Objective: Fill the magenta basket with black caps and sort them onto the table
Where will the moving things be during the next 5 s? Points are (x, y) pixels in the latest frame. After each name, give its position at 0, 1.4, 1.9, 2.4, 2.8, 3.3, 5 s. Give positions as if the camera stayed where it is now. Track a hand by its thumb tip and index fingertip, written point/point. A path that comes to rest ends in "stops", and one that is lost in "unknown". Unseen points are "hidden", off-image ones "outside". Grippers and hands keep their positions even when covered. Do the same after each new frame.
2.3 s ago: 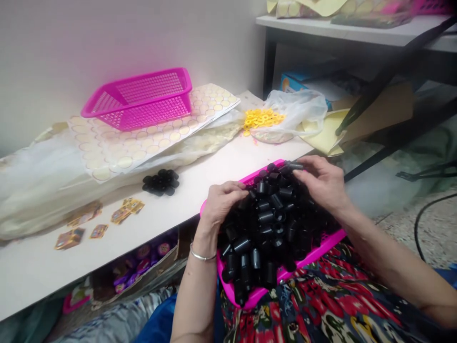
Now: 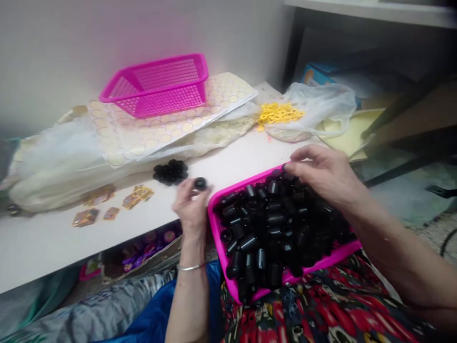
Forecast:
magenta basket of black caps: (280, 232) (280, 232) (280, 232) (280, 232) (280, 232) (280, 232) (296, 225)
black plastic cap: (201, 184) (179, 192) (179, 192) (179, 192) (179, 192) (179, 192) hidden
black plastic cap: (197, 185) (173, 189) (173, 189) (173, 189) (173, 189) (173, 189) hidden
black plastic cap: hidden (276, 215) (280, 205) (282, 189) (283, 191) (287, 193) (168, 190)
black plastic cap: hidden (254, 227) (256, 219) (265, 209) (268, 208) (271, 207) (162, 190)
left hand: (212, 188)/(203, 181) (267, 236)/(267, 220) (270, 230)/(267, 214) (280, 219)/(274, 201) (282, 219)/(276, 200) (284, 218)/(279, 200) (179, 189)/(170, 194)
right hand: (285, 172)/(291, 169) (279, 220)/(269, 217) (281, 214)/(266, 201) (284, 198)/(281, 178) (285, 198)/(286, 181) (290, 199)/(290, 184) (332, 185)/(333, 187)

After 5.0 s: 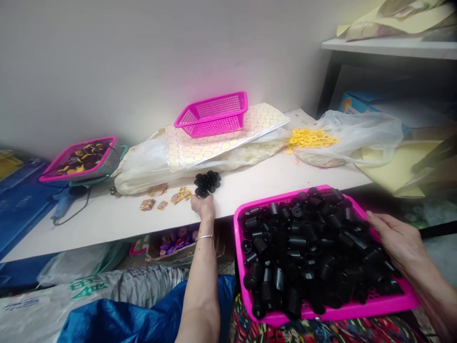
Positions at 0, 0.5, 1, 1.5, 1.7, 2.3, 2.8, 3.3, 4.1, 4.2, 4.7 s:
magenta basket of black caps: (318, 252) (298, 253) (307, 249) (316, 249) stops
black plastic cap: hidden hidden hidden hidden hidden (384, 218) (382, 224) (357, 226) (351, 226) stops
black plastic cap: hidden hidden hidden hidden hidden (324, 207) (302, 205) (320, 224) (322, 220) stops
left hand: (212, 194)/(204, 196) (231, 198)/(225, 199) unknown
right hand: (366, 217)/(368, 220) (386, 212)/(379, 226) (387, 216)/(381, 223) (373, 230)/(361, 219) (372, 238)/(357, 222) (387, 217)/(378, 209) (383, 228)/(374, 214) (354, 236)/(354, 220) (345, 235)/(347, 220) stops

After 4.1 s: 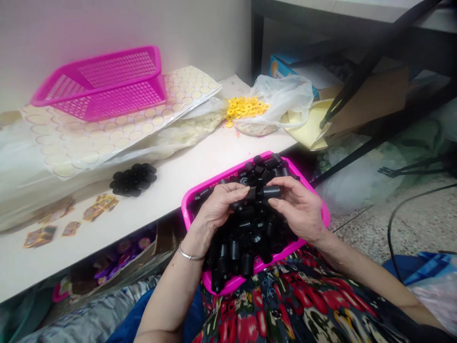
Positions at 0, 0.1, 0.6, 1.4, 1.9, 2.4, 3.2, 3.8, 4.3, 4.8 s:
black plastic cap: (271, 192) (271, 193) (272, 193) (248, 202) (162, 187) (139, 193) stops
black plastic cap: (251, 193) (251, 194) (251, 193) (238, 204) (156, 187) (135, 194) stops
black plastic cap: hidden hidden hidden hidden hidden hidden (219, 200) (261, 183) (255, 192) (238, 206)
black plastic cap: hidden hidden hidden hidden hidden hidden (216, 200) (202, 201) hidden hidden
left hand: (251, 192)/(246, 196) (252, 192)/(247, 196) (251, 191)/(247, 193) (252, 218)/(256, 198) (175, 189)/(166, 183) (149, 190)/(147, 196) (213, 175)/(221, 196) (212, 189)/(208, 192) (223, 221)/(222, 221) (214, 218)/(214, 204)
right hand: (271, 200)/(271, 186) (271, 201)/(271, 187) (270, 202)/(272, 188) (251, 209)/(244, 186) (262, 175)/(270, 169) (260, 186)/(260, 177) (234, 205)/(227, 196) (266, 189)/(270, 175) (261, 197)/(262, 185) (245, 213)/(243, 202)

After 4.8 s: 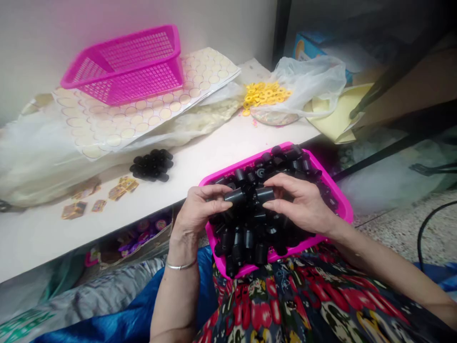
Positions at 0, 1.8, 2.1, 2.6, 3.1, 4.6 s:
black plastic cap: (265, 194) (154, 184) (151, 190) (151, 190) (151, 190) hidden
black plastic cap: hidden hidden (207, 200) (233, 197) (246, 196) hidden
black plastic cap: (234, 197) (150, 184) (144, 188) (144, 188) (144, 188) hidden
left hand: (233, 205)/(232, 192) (161, 181)/(156, 188) (205, 171)/(209, 192) (229, 165)/(239, 190) (243, 167)/(249, 187) (171, 177)/(135, 183)
right hand: (266, 202)/(264, 191) (266, 205)/(263, 207) (268, 207)/(263, 209) (268, 204)/(263, 196) (261, 208)/(255, 198) (267, 194)/(263, 183)

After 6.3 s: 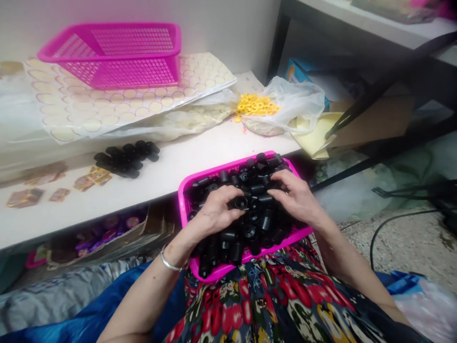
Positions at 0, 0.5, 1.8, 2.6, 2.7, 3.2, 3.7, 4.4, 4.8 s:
black plastic cap: (239, 203) (231, 197) (232, 195) (234, 188) (235, 189) (239, 195) (143, 180) (139, 172) (137, 166)
black plastic cap: (275, 186) (278, 190) (292, 200) (254, 196) (255, 196) (248, 195) (152, 179) (147, 173) (143, 169)
left hand: (241, 210)/(245, 201) (239, 204)/(238, 191) (242, 204)/(239, 189) (246, 194)/(240, 181) (247, 196)/(240, 181) (254, 205)/(255, 189) (155, 176)/(150, 174) (166, 161)/(156, 159) (266, 204)/(258, 195)
right hand: (272, 191)/(269, 184) (273, 197)/(273, 189) (290, 205)/(287, 190) (255, 206)/(253, 183) (256, 206)/(252, 183) (246, 209)/(244, 183) (278, 169)/(265, 162) (272, 166)/(270, 159) (277, 186)/(273, 177)

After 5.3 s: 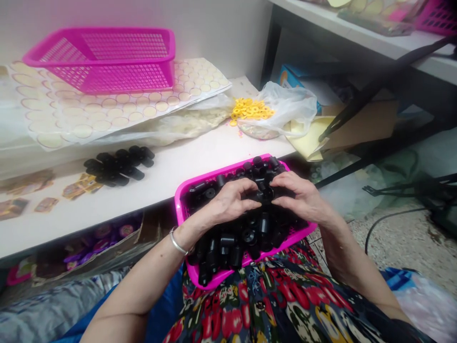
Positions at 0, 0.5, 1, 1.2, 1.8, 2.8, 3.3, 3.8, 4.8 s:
black plastic cap: (252, 195) (251, 200) (252, 196) (250, 196) (245, 199) (148, 182) (134, 177) (129, 179) (129, 179)
black plastic cap: (276, 192) (269, 197) (266, 197) (264, 196) (258, 199) (157, 181) (138, 179) stops
black plastic cap: hidden hidden hidden hidden hidden hidden (258, 162) (263, 167) (266, 175)
black plastic cap: hidden hidden hidden hidden hidden hidden hidden (240, 199) (232, 184)
left hand: (261, 204)/(260, 196) (261, 208)/(266, 202) (264, 203)/(260, 191) (261, 201)/(260, 194) (251, 204)/(253, 200) (162, 179)/(158, 179) (153, 174)/(140, 172) (238, 213)/(238, 211) (238, 191)/(235, 179)
right hand: (275, 199)/(270, 189) (271, 201)/(263, 194) (268, 203)/(262, 194) (266, 203)/(260, 192) (265, 204)/(255, 196) (270, 163)/(271, 163) (256, 165)/(257, 164) (267, 164)/(263, 159) (271, 174)/(268, 166)

